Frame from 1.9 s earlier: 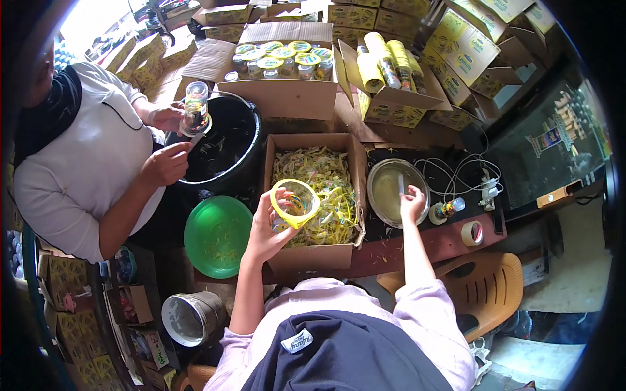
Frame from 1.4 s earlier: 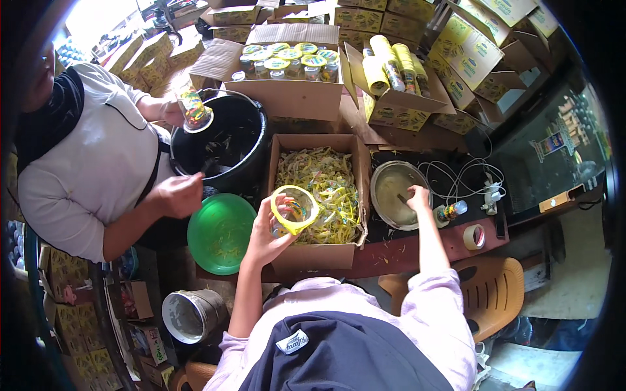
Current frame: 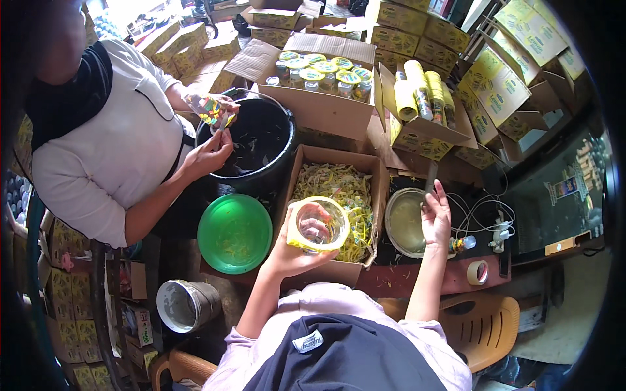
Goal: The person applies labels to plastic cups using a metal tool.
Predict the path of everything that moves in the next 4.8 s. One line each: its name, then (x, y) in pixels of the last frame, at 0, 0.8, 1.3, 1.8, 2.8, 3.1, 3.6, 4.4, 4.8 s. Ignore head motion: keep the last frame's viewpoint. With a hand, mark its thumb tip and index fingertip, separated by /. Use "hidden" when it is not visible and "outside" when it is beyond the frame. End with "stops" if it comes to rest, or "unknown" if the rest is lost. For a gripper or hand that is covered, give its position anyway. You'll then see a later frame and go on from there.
clear plastic cup with yellow rim: (318, 225) (328, 225) (333, 228) (340, 236) (331, 228) (337, 234) stops
flat metal blade: (431, 180) (354, 204) (350, 209) (348, 219) (362, 214) (352, 214) (358, 218) (362, 212) (357, 219)
left hand: (334, 255)/(318, 207) (334, 255)/(327, 206) (338, 256)/(337, 211) (340, 272)/(347, 216) (334, 261)/(334, 207) (336, 263)/(339, 210) (334, 267)/(339, 211) (337, 264)/(343, 212) (336, 262)/(343, 215)
right hand: (431, 197)/(436, 183) (371, 216)/(365, 208) (365, 221)/(358, 212) (361, 229)/(354, 221) (380, 222)/(374, 216) (369, 223)/(364, 213) (375, 218)/(373, 217) (375, 217)/(372, 212) (374, 221)/(372, 221)

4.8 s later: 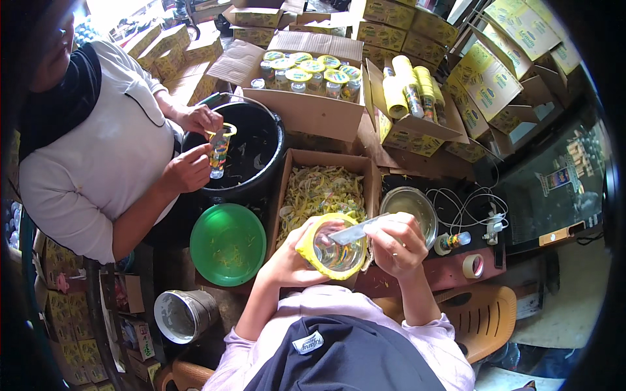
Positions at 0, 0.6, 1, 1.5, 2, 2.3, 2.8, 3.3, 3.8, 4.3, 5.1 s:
clear plastic cup with yellow rim: (335, 246) (341, 248) (340, 252) (341, 251) (340, 253) (330, 236) (323, 225) (328, 230) (327, 230) (327, 230) (335, 235)
flat metal blade: (354, 232) (349, 233) (356, 237) (350, 238) (372, 228) (382, 216) (362, 223) (363, 221) (362, 220) (363, 215) (365, 213)
left hand: (335, 275)/(339, 227) (338, 275)/(344, 227) (342, 281)/(340, 226) (341, 277)/(342, 227) (342, 280)/(344, 227) (338, 265)/(322, 209) (339, 249)/(304, 204) (342, 253)/(310, 214) (340, 253)/(311, 217) (339, 254)/(314, 211) (334, 261)/(323, 210)
right hand: (372, 231)/(370, 233) (367, 236)/(362, 232) (372, 237)/(370, 235) (366, 238)/(364, 235) (380, 225)/(380, 224) (378, 230)/(382, 225) (358, 239)/(367, 235) (359, 236)/(368, 234) (357, 234)/(365, 233) (359, 232)/(367, 228) (359, 227)/(366, 223)

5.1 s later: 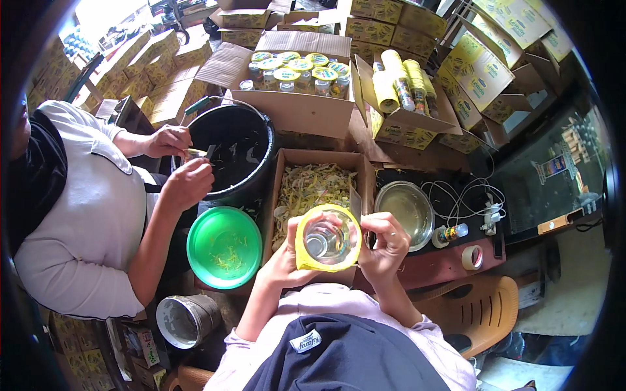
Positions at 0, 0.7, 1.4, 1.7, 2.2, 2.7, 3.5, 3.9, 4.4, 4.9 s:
clear plastic cup with yellow rim: (329, 238) (306, 229) (313, 232) (318, 236) (314, 224) (320, 225) (328, 237) (324, 231) (326, 237) (326, 241)
flat metal blade: (358, 214) (344, 223) (347, 221) (353, 218) (354, 225) (352, 216) (360, 213) stops
left hand: (330, 263)/(316, 213) (321, 254)/(301, 202) (336, 257)/(300, 206) (339, 261)/(312, 213) (336, 253)/(309, 202) (337, 253)/(313, 206) (336, 261)/(325, 210) (330, 260)/(321, 208) (333, 261)/(324, 212) (330, 265)/(327, 217)
right hand: (353, 228)/(360, 225) (342, 237)/(351, 235) (341, 241)/(350, 239) (348, 231)/(356, 228) (350, 240)/(360, 241) (351, 232)/(357, 230) (358, 232)/(365, 230) stops

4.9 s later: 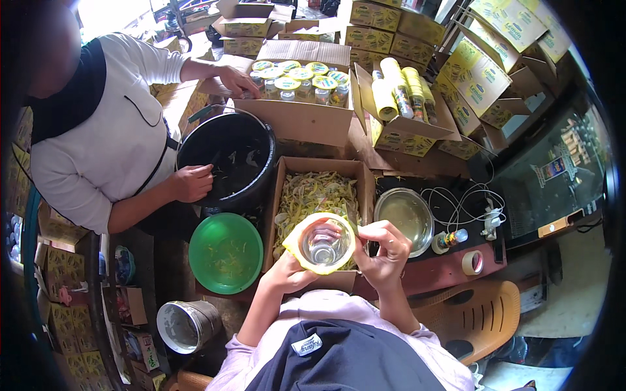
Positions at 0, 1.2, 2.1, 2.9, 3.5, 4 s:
left hand: (327, 267)/(324, 219) (334, 272)/(323, 231) (329, 263)/(322, 220) (333, 258)/(324, 220) (332, 268)/(322, 222) (335, 277)/(326, 226)

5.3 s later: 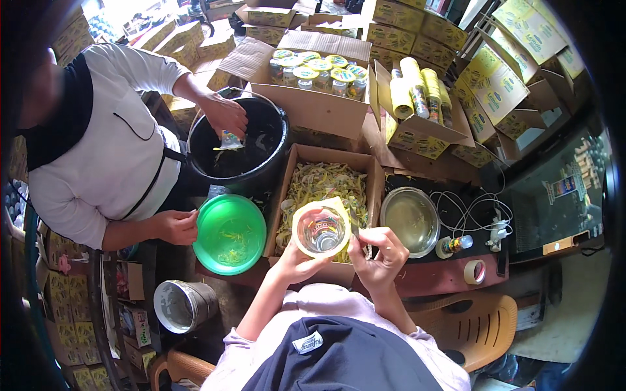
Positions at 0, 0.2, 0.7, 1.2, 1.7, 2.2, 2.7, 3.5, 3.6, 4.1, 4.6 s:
flat metal blade: (354, 225) (356, 230) (354, 232) (359, 224) (365, 218) (362, 221) (357, 211) (351, 212) (351, 213) (352, 220) (363, 220)
left hand: (333, 256)/(318, 209) (334, 256)/(317, 211) (337, 254)/(335, 229) (338, 258)/(330, 219) (340, 262)/(337, 223) (338, 253)/(327, 209) (334, 258)/(327, 216) (335, 261)/(327, 215) (335, 263)/(330, 217) (333, 267)/(335, 221) (340, 252)/(327, 209)

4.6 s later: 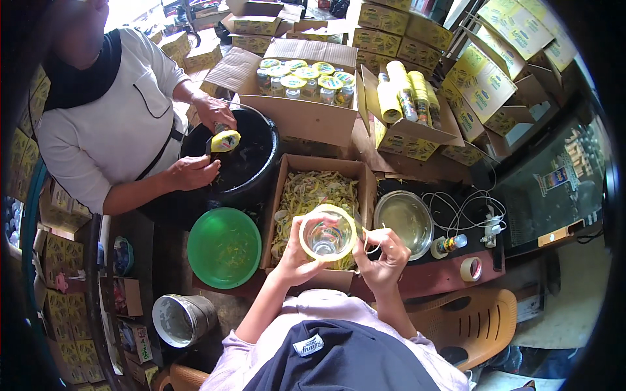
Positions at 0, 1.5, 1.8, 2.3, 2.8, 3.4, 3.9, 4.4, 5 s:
clear plastic cup with yellow rim: (328, 234) (325, 237) (321, 235) (328, 245) (326, 247) (318, 245) (309, 231) (314, 235) (319, 238)
flat metal blade: (359, 228) (354, 227) (351, 233) (352, 224) (351, 225) (357, 224) (340, 241) (337, 237) (334, 228)
yellow plastic seal strip: (370, 235) (377, 236) (375, 243) (392, 231) (341, 179) hidden hidden hidden hidden
left hand: (337, 260)/(323, 219) (327, 265)/(317, 219) (335, 259)/(317, 217) (336, 266)/(328, 225) (335, 270)/(332, 228) (327, 273)/(325, 226) (326, 254)/(305, 211) (329, 257)/(308, 216) (328, 258)/(310, 217)
right hand: (357, 242)/(363, 238) (351, 243)/(357, 239) (352, 243)/(356, 242) (355, 241)/(359, 238) (353, 242)/(357, 239) (354, 241)/(359, 234) (347, 251)/(348, 253) (349, 248)/(349, 248) (346, 245)/(346, 241)

